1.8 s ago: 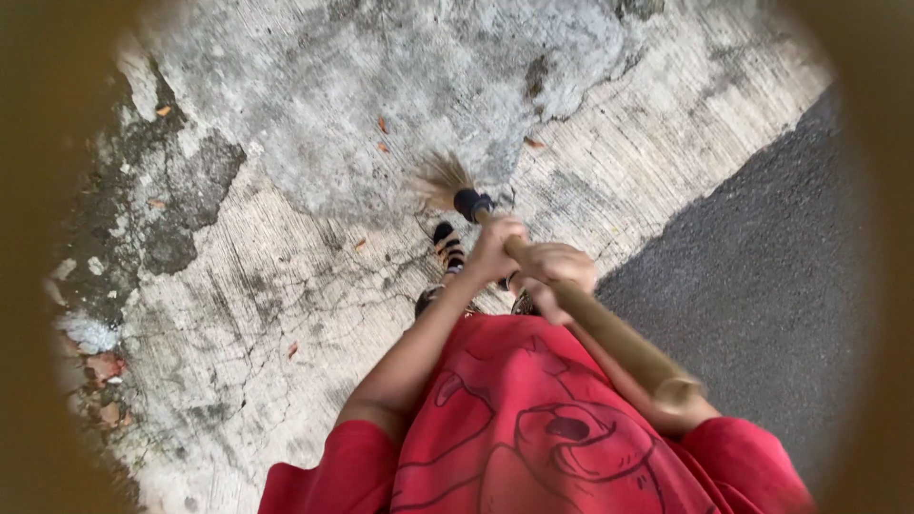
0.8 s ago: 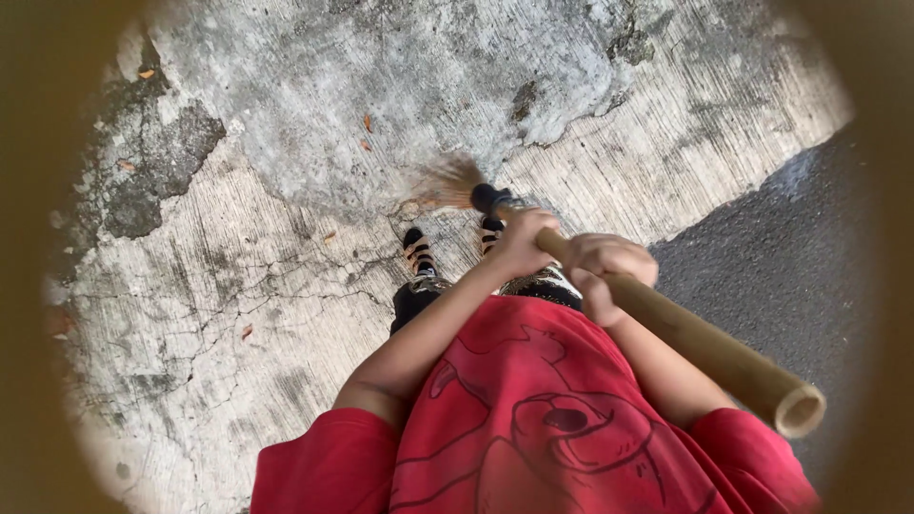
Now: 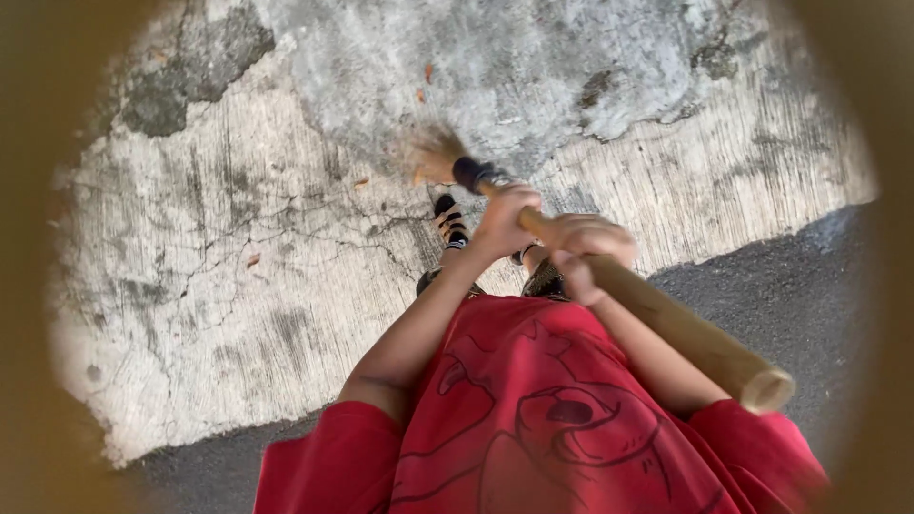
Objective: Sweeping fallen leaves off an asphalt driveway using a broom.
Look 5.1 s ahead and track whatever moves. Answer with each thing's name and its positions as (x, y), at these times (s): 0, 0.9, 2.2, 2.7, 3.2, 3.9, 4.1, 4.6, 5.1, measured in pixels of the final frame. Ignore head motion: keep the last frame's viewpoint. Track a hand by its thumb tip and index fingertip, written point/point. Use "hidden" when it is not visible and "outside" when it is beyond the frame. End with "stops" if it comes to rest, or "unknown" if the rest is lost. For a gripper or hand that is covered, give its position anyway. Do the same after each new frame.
bamboo-handled stick broom: (531, 220) (476, 178) (439, 129) (533, 32) (569, 5) outside outside outside outside
left hand: (538, 225)/(533, 223) (504, 176)/(489, 177) (453, 130)/(443, 137) (545, 62)/(533, 52) (563, 47)/(552, 40) outside outside outside outside
right hand: (562, 251)/(569, 261) (482, 205)/(497, 214) (431, 138)/(449, 138) (554, 43)/(559, 51) outside outside outside outside outside

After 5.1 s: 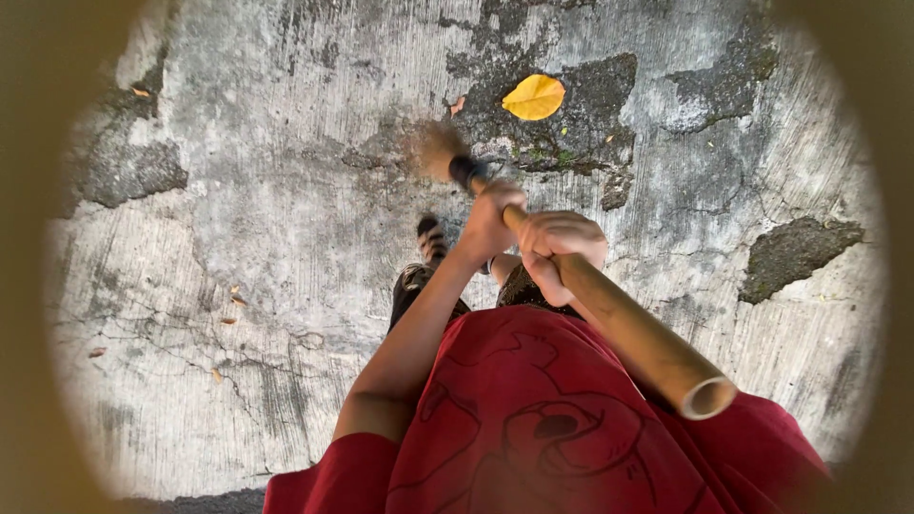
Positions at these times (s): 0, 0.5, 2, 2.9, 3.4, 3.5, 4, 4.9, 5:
bamboo-handled stick broom: (514, 217) (465, 210) (613, 138) (650, 128) (669, 156) (692, 144) (603, 165) (634, 136) (605, 130)
left hand: (524, 215)/(517, 219) (485, 206)/(472, 208) (620, 141)/(608, 144) (662, 136)/(655, 140) (659, 169)/(656, 165) (683, 157)/(681, 152) (608, 163)/(601, 168) (636, 148)/(629, 147) (609, 138)/(599, 139)
right hand: (538, 251)/(548, 261) (463, 238)/(466, 242) (628, 156)/(629, 167) (657, 153)/(661, 160) (738, 175)/(739, 177) (748, 165)/(749, 174) (627, 184)/(630, 196) (664, 147)/(667, 150) (626, 147)/(630, 151)

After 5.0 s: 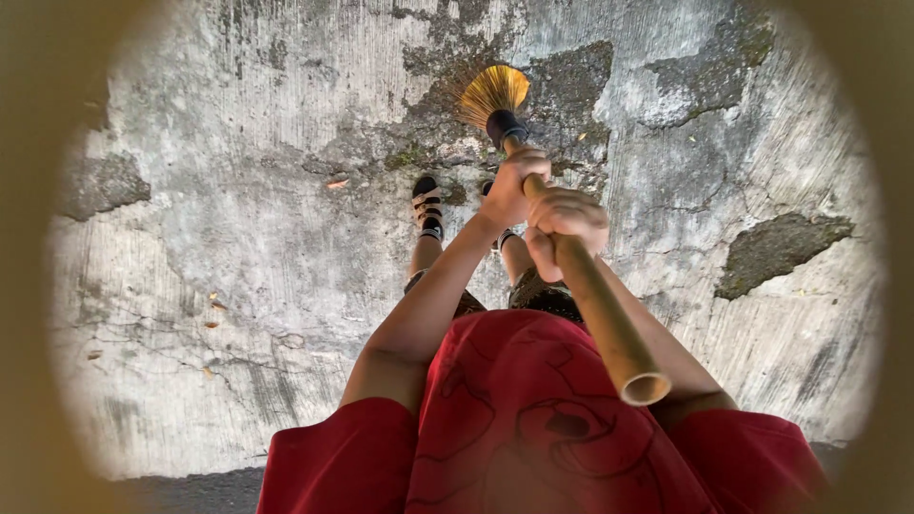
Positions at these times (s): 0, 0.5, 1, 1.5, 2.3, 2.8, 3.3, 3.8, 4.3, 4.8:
bamboo-handled stick broom: (534, 187) (553, 168) (579, 169) (620, 201) (547, 224) (421, 242) (445, 232) (351, 299) (278, 331) (270, 302)
large yellow leaf: (498, 89) (498, 89) (482, 69) (478, 78) (387, 106) (327, 123) (308, 126) stops
left hand: (550, 180)/(538, 182) (563, 161)/(558, 165) (582, 174)/(578, 177) (615, 189)/(613, 197) (552, 216)/(545, 218) (449, 229)/(437, 236) (475, 217)/(464, 220) (387, 286)/(371, 284) (326, 316)/(308, 314) (328, 276)/(310, 277)
right hand: (542, 224)/(543, 232) (573, 210)/(574, 226) (612, 197)/(610, 204) (655, 249)/(655, 271) (570, 273)/(573, 288) (425, 289)/(427, 293) (444, 279)/(450, 287) (353, 352)/(368, 353) (254, 377)/(265, 385) (219, 370)/(250, 368)

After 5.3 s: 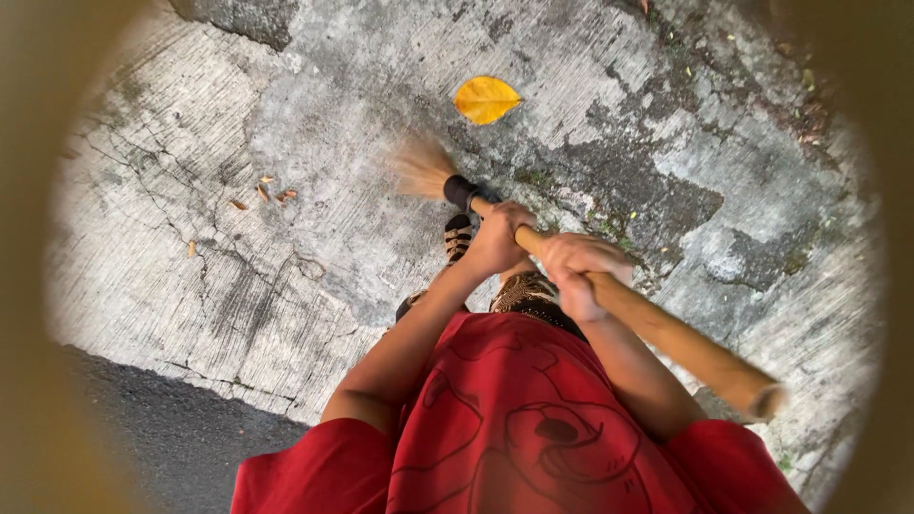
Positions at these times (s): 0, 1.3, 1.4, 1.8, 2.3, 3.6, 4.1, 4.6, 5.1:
bamboo-handled stick broom: (528, 238) (550, 195) (522, 186) (454, 216) (457, 205) (317, 252) (235, 240) (212, 260) (140, 272)
large yellow leaf: (486, 100) (486, 100) (486, 100) (342, 136) (352, 118) (352, 118) (352, 118) (352, 118) (228, 124)
left hand: (537, 243)/(530, 236) (564, 204)/(552, 196) (540, 196)/(531, 190) (477, 218)/(468, 213) (481, 196)/(469, 194) (376, 242)/(362, 235) (293, 232)/(278, 226) (271, 261)/(261, 249) (211, 264)/(194, 258)
right hand: (554, 259)/(562, 275) (574, 218)/(572, 242) (529, 206)/(525, 220) (462, 245)/(467, 257) (422, 238)/(433, 242) (268, 300)/(293, 311) (191, 274)/(199, 276) (160, 291)/(159, 286) (79, 322)/(91, 322)

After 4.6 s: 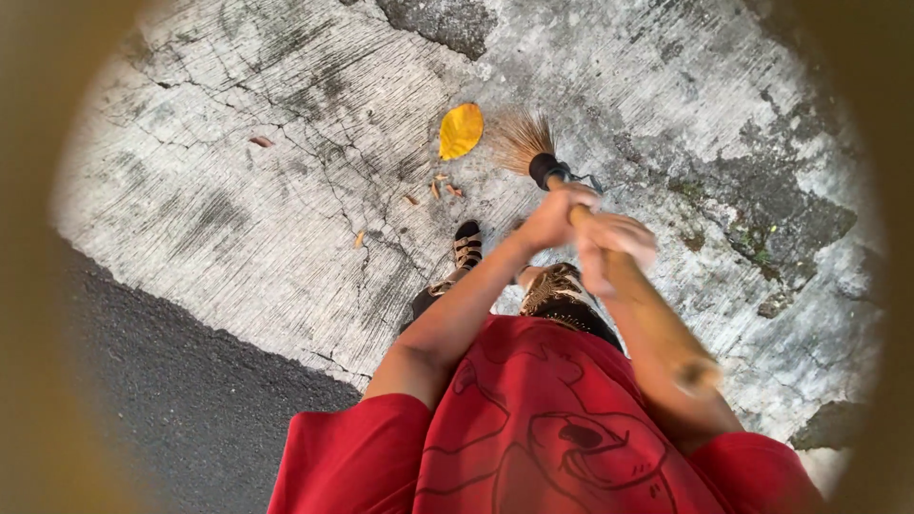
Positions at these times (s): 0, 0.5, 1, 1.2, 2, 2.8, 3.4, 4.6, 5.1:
bamboo-handled stick broom: (580, 217) (525, 223) (529, 258) (485, 266) (435, 321) (354, 341) (366, 389) (184, 332) (285, 312)
large yellow leaf: (460, 131) (437, 125) stops
left hand: (592, 228)/(586, 216) (534, 229)/(521, 222) (539, 263)/(533, 257) (499, 275)/(504, 254) (453, 320)/(444, 310) (380, 346)/(383, 331) (389, 394)/(382, 383) (226, 332)/(220, 322) (316, 318)/(309, 311)
right hand: (588, 232)/(585, 228) (549, 250)/(557, 252) (526, 283)/(533, 290) (490, 300)/(498, 306) (435, 360)/(441, 366) (339, 380)/(339, 384) (341, 431)/(343, 426) (139, 380)/(145, 384) (237, 336)/(239, 353)

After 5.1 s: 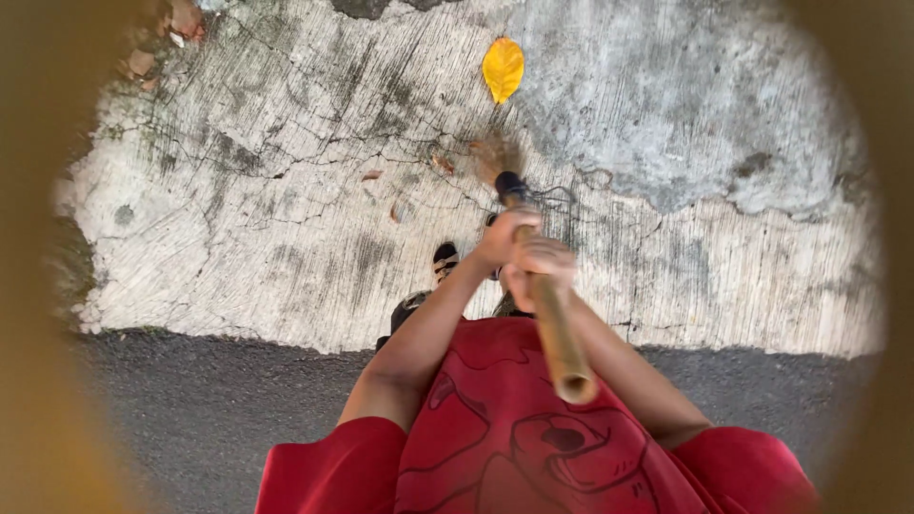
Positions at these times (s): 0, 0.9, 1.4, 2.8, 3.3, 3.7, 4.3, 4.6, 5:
bamboo-handled stick broom: (526, 237) (499, 198) (499, 214) (490, 150) (591, 96) (549, 90) (615, 36) (521, 61) (574, 31)
large yellow leaf: (503, 69) (503, 69) (503, 69) (503, 69) (503, 69) (486, 46) outside outside outside
left hand: (541, 242)/(533, 239) (523, 206)/(512, 207) (515, 229)/(508, 223) (507, 169)/(492, 159) (602, 126)/(595, 121) (561, 116)/(551, 115) (625, 64)/(617, 61) (542, 76)/(523, 76) (582, 65)/(568, 62)
right hand: (515, 260)/(524, 275) (491, 214)/(492, 226) (518, 218)/(533, 241) (498, 156)/(513, 168) (614, 80)/(621, 105) (572, 65)/(573, 76) (639, 18)/(635, 25) (543, 57)/(549, 62) outside/(628, 16)

